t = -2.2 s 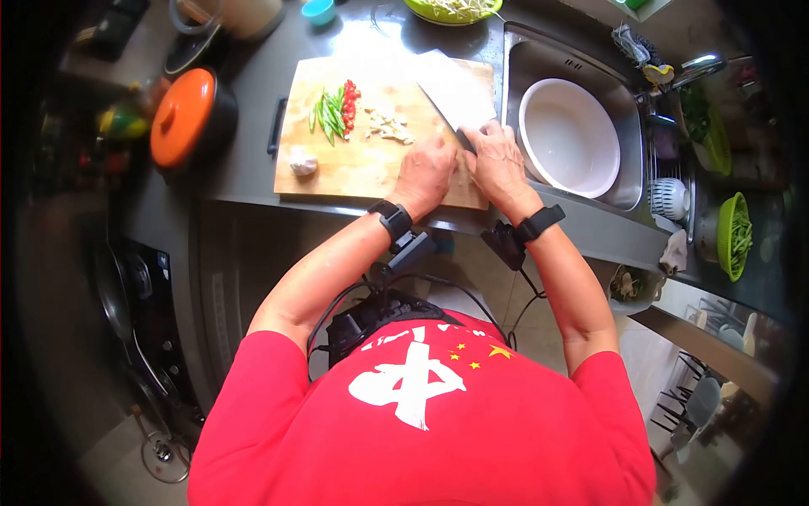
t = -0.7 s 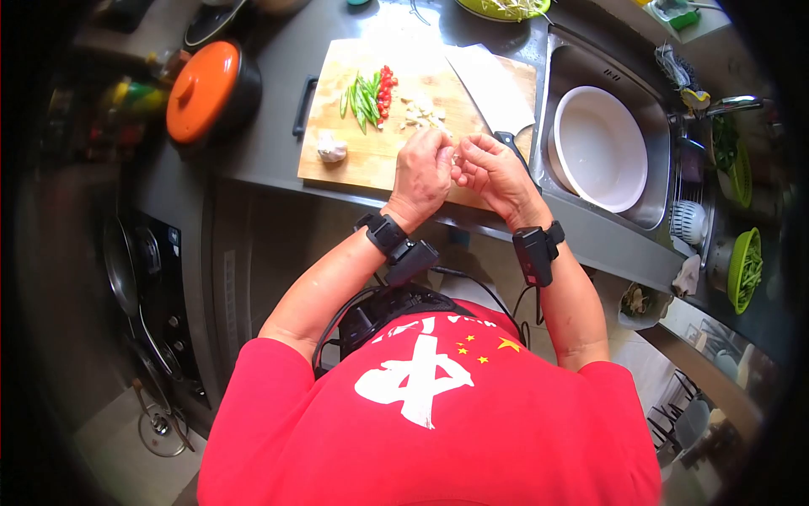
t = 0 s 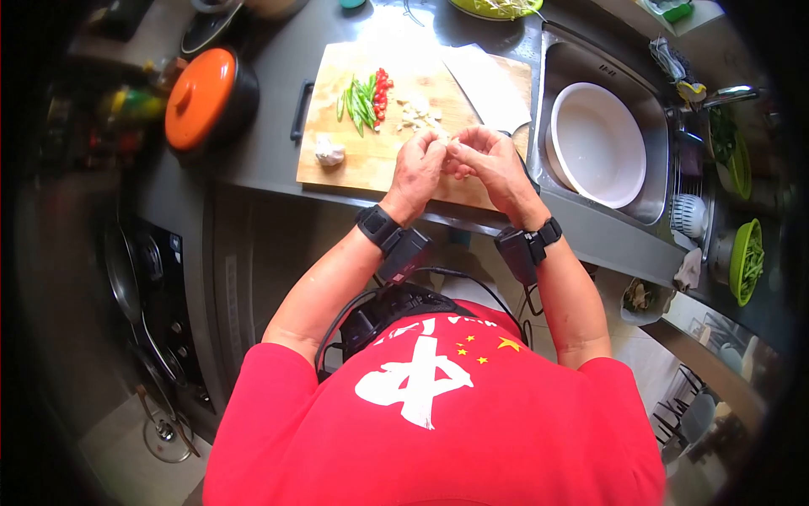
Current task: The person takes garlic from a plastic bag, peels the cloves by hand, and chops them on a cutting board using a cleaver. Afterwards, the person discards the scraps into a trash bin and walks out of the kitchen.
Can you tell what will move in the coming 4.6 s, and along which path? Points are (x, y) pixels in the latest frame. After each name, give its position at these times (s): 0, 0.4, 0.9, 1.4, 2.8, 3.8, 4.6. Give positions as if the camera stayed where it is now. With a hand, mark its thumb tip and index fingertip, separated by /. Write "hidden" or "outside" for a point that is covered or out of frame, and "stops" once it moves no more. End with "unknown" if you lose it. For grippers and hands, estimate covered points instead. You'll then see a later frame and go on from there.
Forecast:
cleaver with black handle: (493, 99) (493, 99) (493, 99) (493, 99) (493, 99) (493, 103) (505, 176)
left hand: (445, 140)/(453, 145) (430, 130)/(432, 130) (423, 165)/(428, 163) (437, 161)/(440, 158) (428, 157)/(428, 155) (435, 156)/(442, 164) (441, 158)/(442, 143)
right hand: (452, 142)/(450, 144) (465, 146)/(468, 144) (457, 164)/(452, 159) (448, 167)/(447, 161) (461, 154)/(458, 144) (502, 145)/(496, 131) (527, 230)/(535, 229)

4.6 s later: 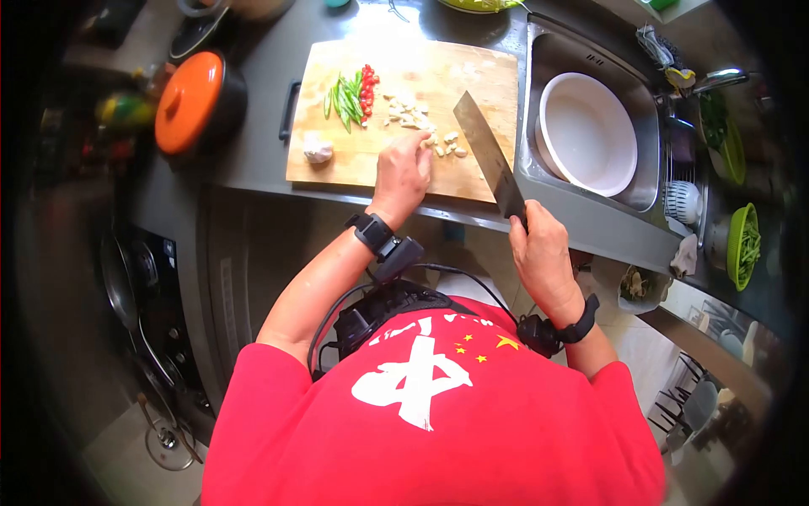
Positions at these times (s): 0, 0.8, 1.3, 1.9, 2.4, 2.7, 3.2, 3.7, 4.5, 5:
cleaver with black handle: (493, 164) (505, 167) (507, 187) (517, 186) (514, 185) (508, 183) (507, 168) (490, 158) (479, 150) (464, 174)
left hand: (429, 150)/(429, 135) (456, 148)/(457, 144) (460, 140)/(459, 136) (462, 139)/(463, 136) (450, 142)/(448, 140) (446, 146)/(443, 145) (420, 145)/(415, 143) (422, 141)/(422, 132) (426, 142)/(428, 136) (425, 143)/(425, 138)
right hand: (517, 219)/(526, 217) (521, 221)/(531, 220) (522, 235)/(533, 240) (532, 233)/(539, 238) (534, 229)/(539, 237) (530, 233)/(535, 234) (529, 220)/(536, 216) (510, 210)/(518, 206) (498, 195)/(506, 193) (509, 228)/(508, 223)

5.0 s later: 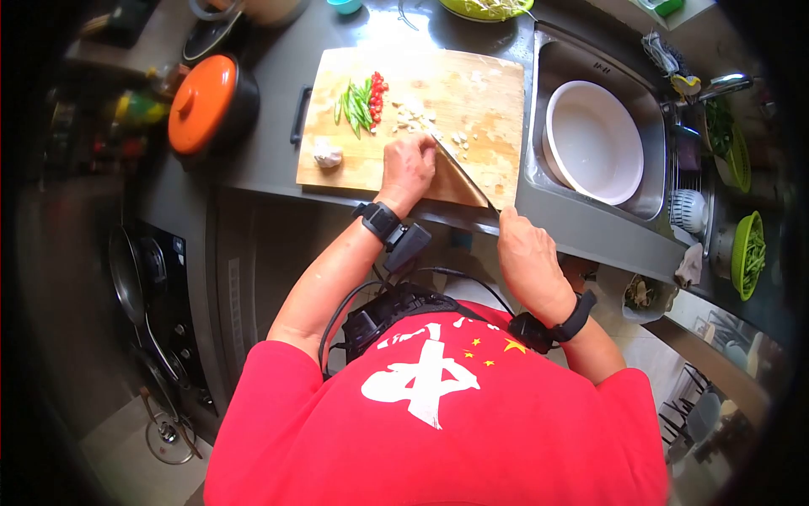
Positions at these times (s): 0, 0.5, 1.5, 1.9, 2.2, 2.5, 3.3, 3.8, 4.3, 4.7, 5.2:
cleaver with black handle: (469, 181) (491, 171) (447, 85) (477, 94) (479, 98) (474, 108) stops
garlic peels: hidden hidden hidden (380, 162) (397, 165) (401, 174) (428, 192) (572, 230) hidden hidden hidden
left hand: (432, 150)/(432, 145) (430, 153)/(429, 147) (375, 163)/(378, 162) (393, 158)/(394, 147) (401, 163)/(403, 149) (412, 179)/(411, 159) (416, 205)/(416, 170) (427, 178)/(425, 152) (338, 152)/(323, 138) (336, 155)/(326, 137) (330, 160)/(332, 136)
right hand: (512, 235)/(511, 229) (525, 218)/(533, 215) (492, 94)/(496, 88) (509, 140)/(511, 116) (494, 140)/(498, 114) (417, 195)/(404, 173) (440, 203)/(436, 194) (578, 234)/(577, 228) (660, 298)/(672, 295) (681, 198)/(683, 184) (415, 33)/(409, 36)

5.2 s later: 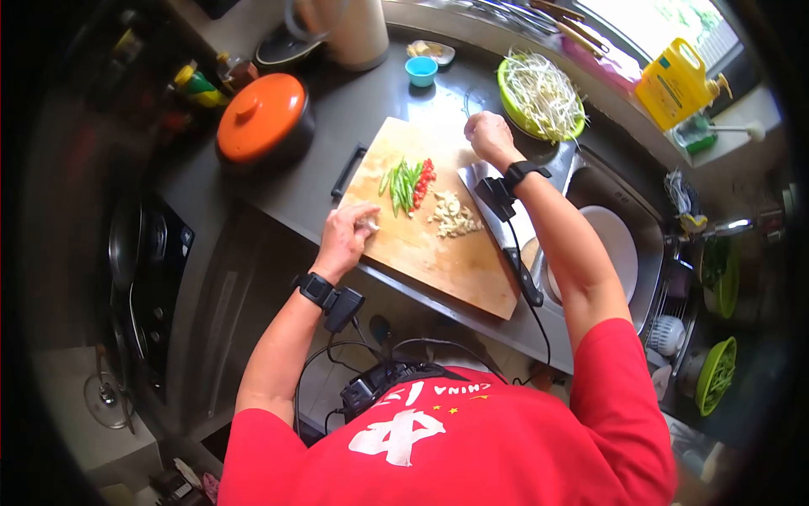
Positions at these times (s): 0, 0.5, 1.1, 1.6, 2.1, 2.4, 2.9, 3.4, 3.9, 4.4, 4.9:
cleaver with black handle: (503, 225) (503, 225) (503, 225) (503, 225) (503, 225) (503, 225) (503, 225) (503, 225) (503, 225) (503, 217) (502, 209)
garlic bulb: (368, 224) (368, 224) (354, 175) (374, 169) (382, 120) (365, 134) (376, 110) (381, 108) stops
garlic clove: hidden hidden hidden hidden hidden hidden hidden (436, 58) (433, 56) (407, 131) (428, 215)
left hand: (366, 229)/(376, 208) (373, 230)/(375, 211) (342, 179)/(356, 161) (374, 178)/(376, 153) (381, 119)/(379, 108) (361, 133)/(359, 122) (375, 119)/(375, 103) (379, 108)/(378, 101) (379, 109)/(377, 101) (402, 146)/(416, 141) (424, 222)/(425, 214)
right hand: (474, 134)/(469, 134) (472, 127)/(471, 128) (475, 139)/(473, 137) (625, 364)/(629, 359) (648, 347)/(651, 339) (579, 277)/(577, 272) (486, 83)/(481, 84) (445, 57)/(436, 54) (441, 59)/(439, 57) (409, 132)/(414, 130) (504, 261)/(514, 239)

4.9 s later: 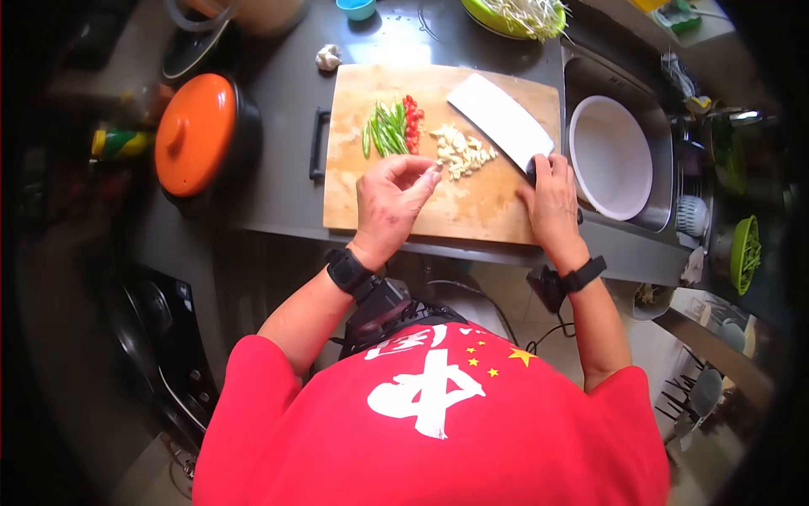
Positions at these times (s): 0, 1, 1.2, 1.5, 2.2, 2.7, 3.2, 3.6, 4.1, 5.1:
cleaver with black handle: (508, 126) (467, 223) (458, 213) (459, 204) (485, 214) (572, 206) (533, 220) (524, 223) (569, 197) (526, 114)
garlic clove: (437, 166) hidden hidden hidden (448, 197) (523, 198) (521, 197) stops
left hand: (436, 176)/(432, 166) (441, 214)/(441, 212) (441, 216)/(442, 211) (444, 213)/(441, 208) (441, 198)/(442, 191) (517, 201)/(513, 193) (459, 211)/(463, 202) (450, 201)/(454, 197) (520, 210)/(519, 199) (513, 195)/(511, 194)
right hand: (532, 186)/(538, 161) (518, 275)/(519, 275) (515, 267)/(515, 265) (508, 254)/(511, 253) (516, 263)/(518, 271) (576, 284)/(588, 252) (550, 285)/(553, 258) (539, 284)/(536, 254) (569, 269)/(586, 236) (546, 167)/(545, 140)

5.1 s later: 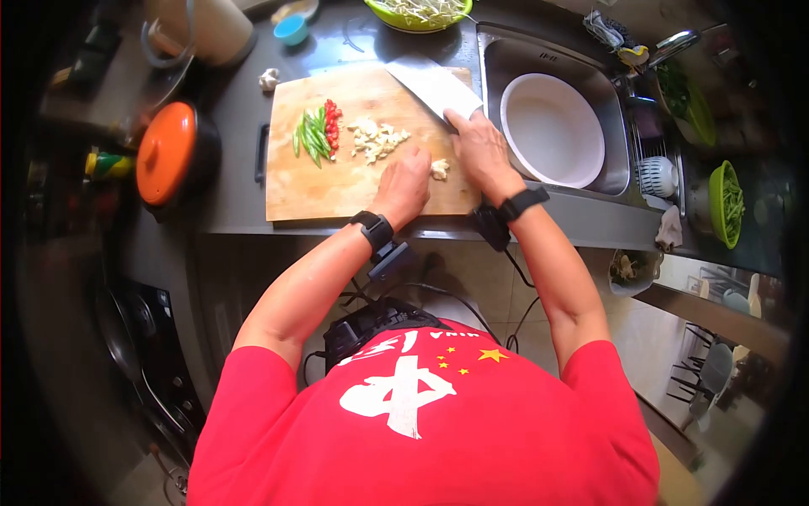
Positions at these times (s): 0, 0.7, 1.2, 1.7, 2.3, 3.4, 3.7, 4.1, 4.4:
cleaver with black handle: (441, 96) (416, 71) stops
garlic piece with skin: hidden hidden hidden hidden hidden (516, 148) (428, 161) (387, 165) (398, 149)
left hand: (428, 168)/(425, 167) (399, 169)/(400, 166) (400, 168)/(401, 164) (400, 169)/(402, 163) (399, 170)/(402, 165) (402, 166)/(402, 164) (411, 165)/(412, 162) (382, 165)/(384, 162) (371, 167)/(371, 160)
right hand: (458, 137)/(451, 111) (512, 156)/(511, 153) (479, 133)/(482, 132) (482, 146)/(482, 142) (489, 164)/(487, 159) (525, 141)/(519, 135) (444, 159)/(439, 153) (398, 163)/(388, 150) (402, 154)/(393, 149)

